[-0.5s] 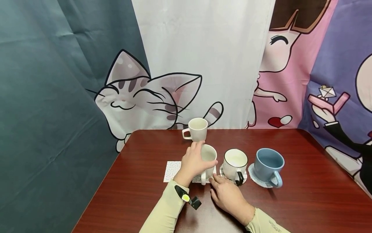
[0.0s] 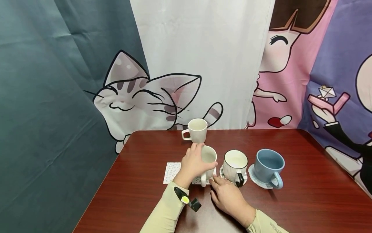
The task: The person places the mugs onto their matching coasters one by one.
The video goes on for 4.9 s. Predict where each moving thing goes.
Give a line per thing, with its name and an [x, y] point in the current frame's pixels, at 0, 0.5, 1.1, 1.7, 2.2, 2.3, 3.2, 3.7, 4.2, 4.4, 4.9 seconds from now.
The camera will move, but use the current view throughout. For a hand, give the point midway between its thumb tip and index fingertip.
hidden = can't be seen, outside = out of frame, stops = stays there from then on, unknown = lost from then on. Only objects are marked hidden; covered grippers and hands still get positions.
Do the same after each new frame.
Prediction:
smaller white mug: [197, 130] [197, 130] [197, 130] [197, 130] [197, 130] [197, 130] [197, 130] [198, 132] [195, 132] [189, 128] [179, 128]
left hand: [210, 154] [211, 155] [210, 154] [204, 154] [182, 145] [178, 142] [184, 131] [189, 135] [187, 135] [182, 132] [171, 134]
right hand: [211, 187] [211, 187] [211, 187] [211, 189] [211, 187] [213, 185] [216, 157] [220, 151] [215, 154] [206, 161] [181, 182]

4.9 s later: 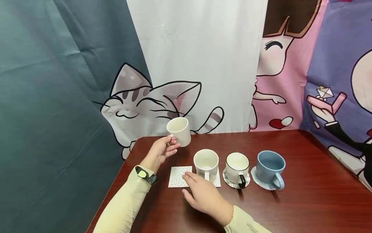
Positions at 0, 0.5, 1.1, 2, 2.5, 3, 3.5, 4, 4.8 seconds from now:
smaller white mug: [179, 131] [173, 145] [176, 160] [178, 163] [179, 165] stops
left hand: [173, 138] [166, 155] [170, 170] unknown
right hand: [183, 184] [185, 191] stops

